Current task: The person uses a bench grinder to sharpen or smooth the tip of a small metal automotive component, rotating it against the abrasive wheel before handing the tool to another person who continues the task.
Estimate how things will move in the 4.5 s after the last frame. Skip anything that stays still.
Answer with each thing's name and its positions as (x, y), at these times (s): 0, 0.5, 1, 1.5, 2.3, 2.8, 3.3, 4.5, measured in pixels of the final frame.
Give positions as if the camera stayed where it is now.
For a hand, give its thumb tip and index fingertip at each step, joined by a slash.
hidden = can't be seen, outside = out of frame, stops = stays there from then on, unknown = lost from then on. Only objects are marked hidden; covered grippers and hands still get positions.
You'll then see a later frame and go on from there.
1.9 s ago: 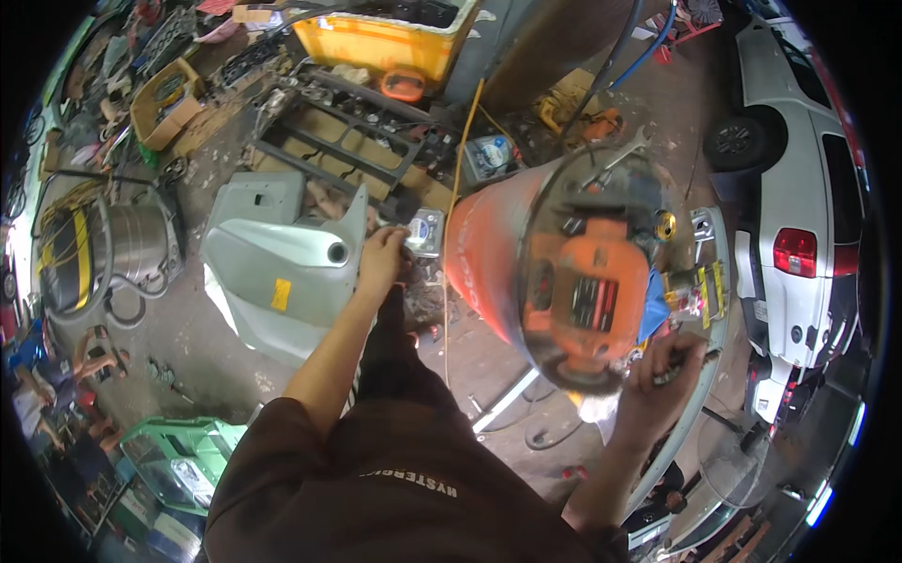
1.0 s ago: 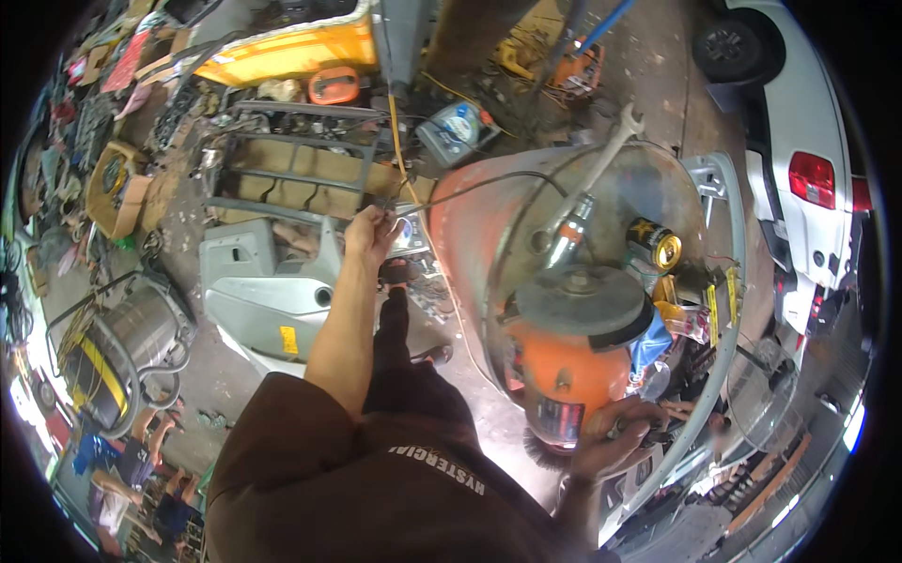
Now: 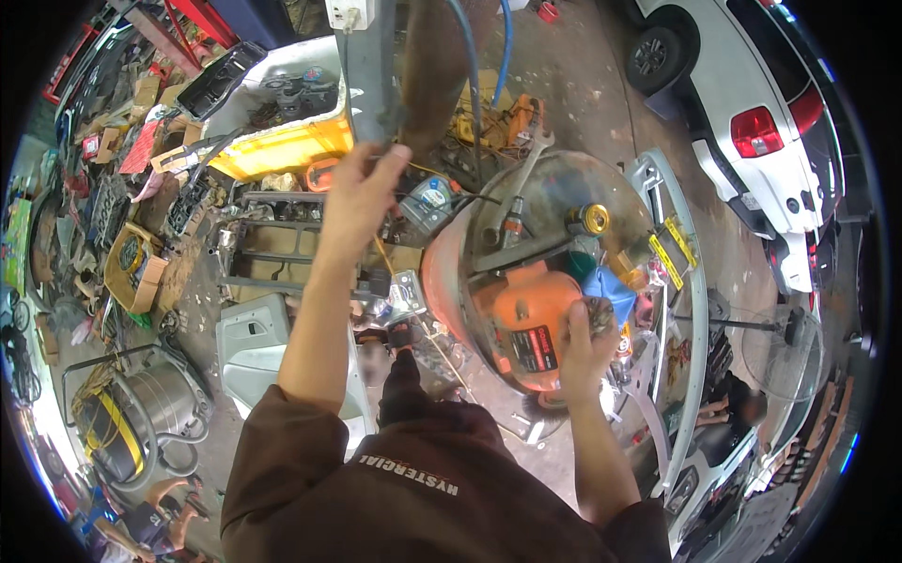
black power plug with cord: (378, 152) (266, 172) (238, 178) (277, 41) (325, 21) (347, 30) (355, 23) hidden
silver and orange spray can: (513, 222) (513, 222) (513, 222) (513, 222) (513, 222) (513, 222) (513, 222) (402, 124)
metal spark plug: (599, 315) (602, 315) (598, 323) (601, 317) (603, 322) (603, 337) (599, 325) (597, 312)
left hand: (401, 151)/(398, 149) (266, 164)/(249, 170) (248, 178)/(225, 188) (280, 51)/(265, 53) (310, 41)/(312, 30) (329, 42)/(343, 27) (355, 31)/(354, 20) (338, 67)/(397, 62)
right hand: (574, 301)/(576, 313) (577, 302)/(576, 314) (590, 304)/(583, 320) (587, 305)/(582, 319) (583, 309)/(579, 321) (580, 325)/(578, 333) (577, 309)/(574, 319) (573, 298)/(570, 301)

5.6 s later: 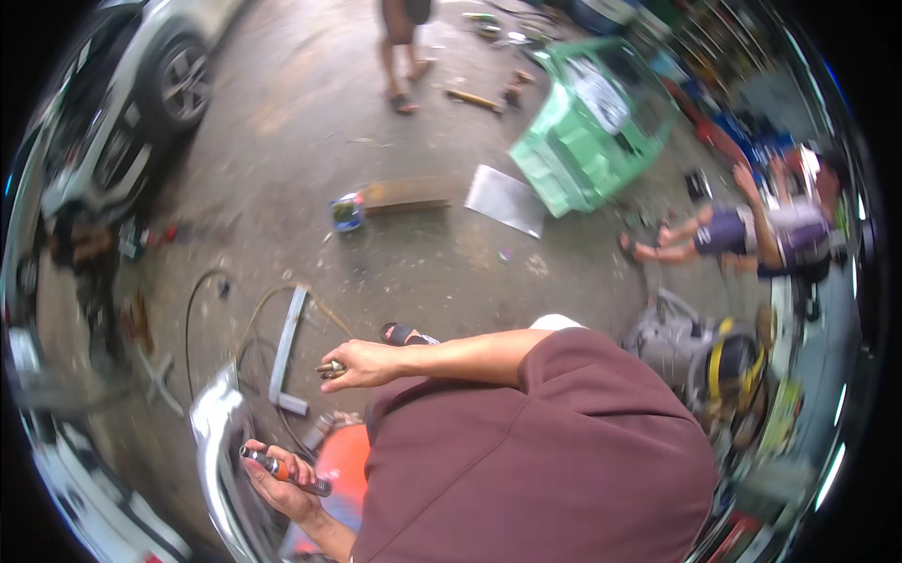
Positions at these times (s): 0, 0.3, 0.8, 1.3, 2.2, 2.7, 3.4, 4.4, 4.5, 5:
silver and orange spray can: (286, 470) (293, 387) (306, 378) (307, 383) (303, 337) (139, 329) hidden hidden hidden hidden
metal spark plug: (331, 370) (420, 307) (492, 333) (530, 342) hidden hidden (382, 178) hidden hidden hidden
left hand: (242, 462)/(256, 441) (255, 351)/(277, 341) (295, 331)/(311, 336) (289, 346)/(303, 341) (303, 330)/(304, 329) (142, 329)/(146, 325) (428, 392)/(434, 392) (482, 500)/(485, 492) (487, 512)/(488, 506) outside/(519, 557)
right hand: (329, 394)/(328, 372) (404, 317)/(412, 310) (477, 327)/(484, 336) (522, 335)/(530, 344) (423, 216)/(418, 208) (387, 182)/(382, 176) (377, 191)/(388, 184) (368, 346)/(369, 331) (373, 369)/(374, 357) (349, 387)/(348, 378)

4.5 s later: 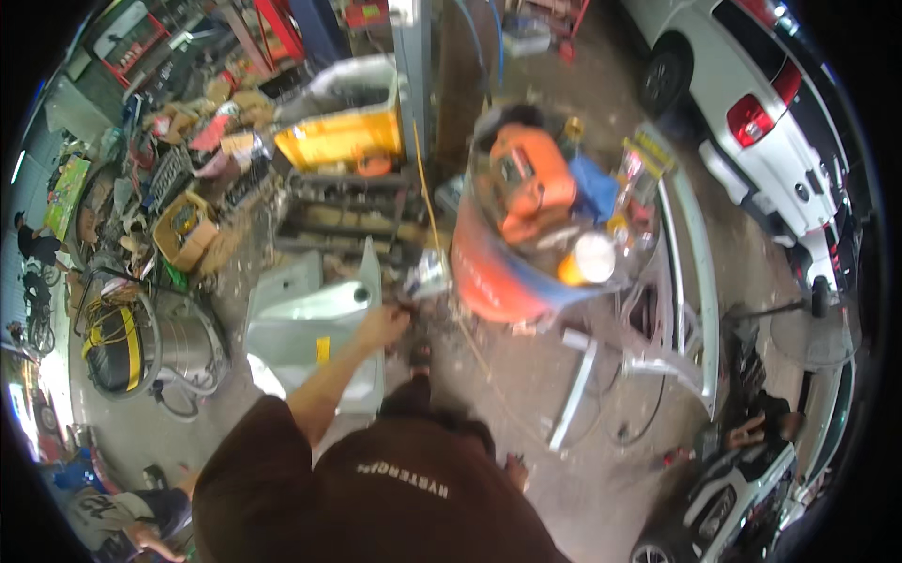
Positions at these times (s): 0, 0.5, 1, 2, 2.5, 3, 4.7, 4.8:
metal spark plug: hidden hidden hidden (518, 405) (498, 434) (508, 447) (599, 327) (585, 343)
left hand: (405, 317)/(400, 314) (364, 213)/(359, 218) (407, 26)/(393, 33) (407, 19)/(386, 23) (430, 62)/(431, 58) (494, 226)/(503, 196) (618, 252)/(641, 245) (597, 284)/(617, 281)
right hand: (508, 454)/(506, 463) (532, 432)/(532, 442) (520, 402)/(515, 416) (516, 392)/(507, 404) (495, 425)/(488, 436) (504, 433)/(498, 444) (594, 314)/(584, 324) (580, 330)/(571, 332)

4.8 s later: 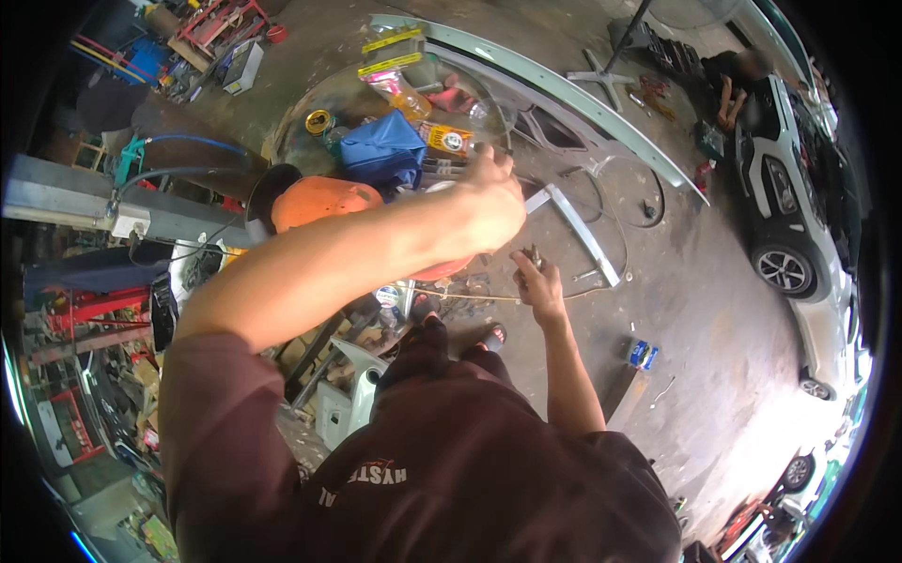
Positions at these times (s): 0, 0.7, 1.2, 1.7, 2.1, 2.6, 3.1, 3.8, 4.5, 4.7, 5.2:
yellow drink cup with lid and straw: (443, 189) (475, 151) (292, 88) (306, 75) (323, 95) (317, 90) stops
metal spark plug: (534, 258) (592, 349) (564, 357) (528, 420) (539, 384) (471, 198) (464, 162) (461, 176) (474, 169) stops
left hand: (479, 231)/(493, 200) (452, 142)/(463, 120) (272, 89)/(287, 67) (310, 94)/(330, 78) (309, 98)/(335, 71) (223, 150)/(224, 105) (219, 386)/(203, 366) (269, 393)/(258, 374) (385, 423)/(380, 416) (416, 427)/(423, 428) (351, 409)/(347, 401)
right hand: (517, 256)/(514, 261) (586, 342)/(578, 346) (561, 352)/(554, 358) (535, 411)/(525, 415) (534, 375)/(529, 382) (467, 211)/(480, 206) (456, 173)/(469, 167) (471, 194)/(462, 167) (475, 179)/(472, 159) (479, 171)/(473, 152) (477, 179)/(470, 164)

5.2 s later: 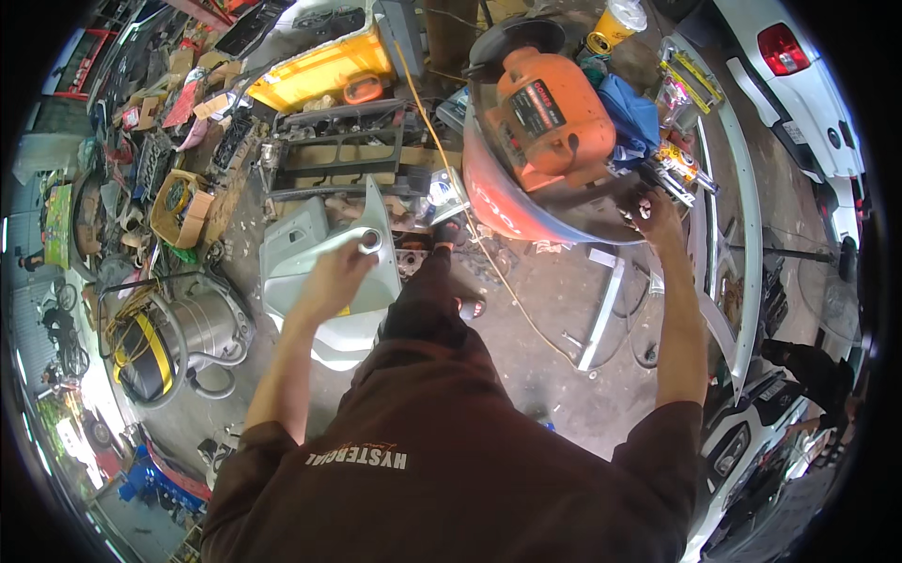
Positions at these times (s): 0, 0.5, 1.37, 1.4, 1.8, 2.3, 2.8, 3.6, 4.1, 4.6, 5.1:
metal spark plug: (644, 208) (672, 263) (552, 255) (554, 255) (551, 262) (545, 245) (545, 223) (548, 224) (546, 220) (548, 227) (551, 229)
left hand: (373, 258)/(371, 246) (606, 93)/(612, 84) (601, 102)/(598, 95) stops
right hand: (637, 213)/(643, 200) (675, 259)/(672, 255) (553, 262)/(553, 253) (553, 262)/(552, 253) (554, 265)/(548, 258) (552, 251)/(546, 245) (551, 233)/(548, 229) (554, 240)/(551, 240) (548, 233)/(548, 232) (552, 241)/(551, 239) (554, 246)/(553, 243)

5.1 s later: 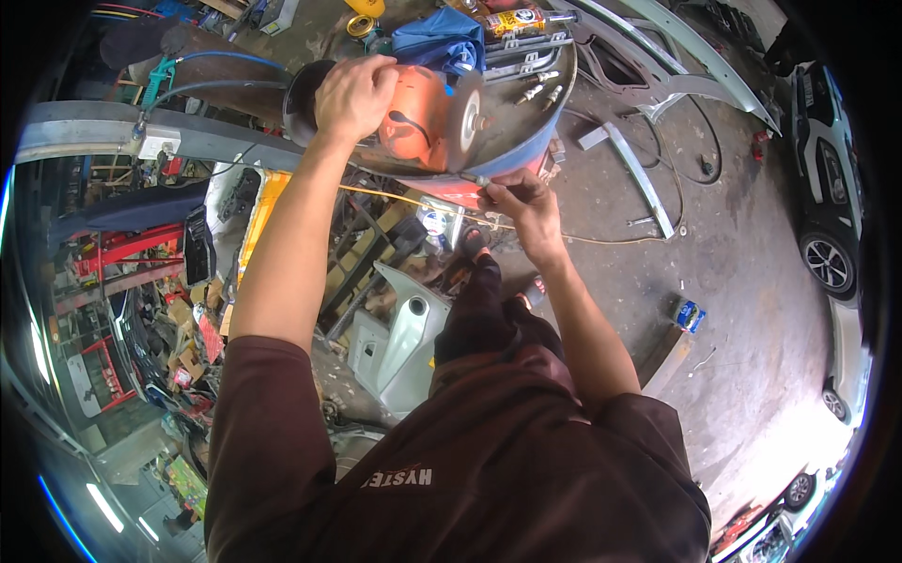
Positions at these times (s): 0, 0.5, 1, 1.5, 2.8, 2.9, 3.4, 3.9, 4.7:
metal spark plug: (478, 179) (478, 181) (478, 181) (507, 198) (476, 181) (476, 182) (478, 179) (491, 200) (475, 204)
right hand: (493, 187)/(492, 186) (492, 188)/(491, 188) (491, 189)/(490, 188) (529, 202)/(519, 199) (496, 182)/(482, 191) (496, 181)/(483, 191) (497, 180)/(485, 190) (509, 206)/(501, 202) (488, 200)/(479, 199)

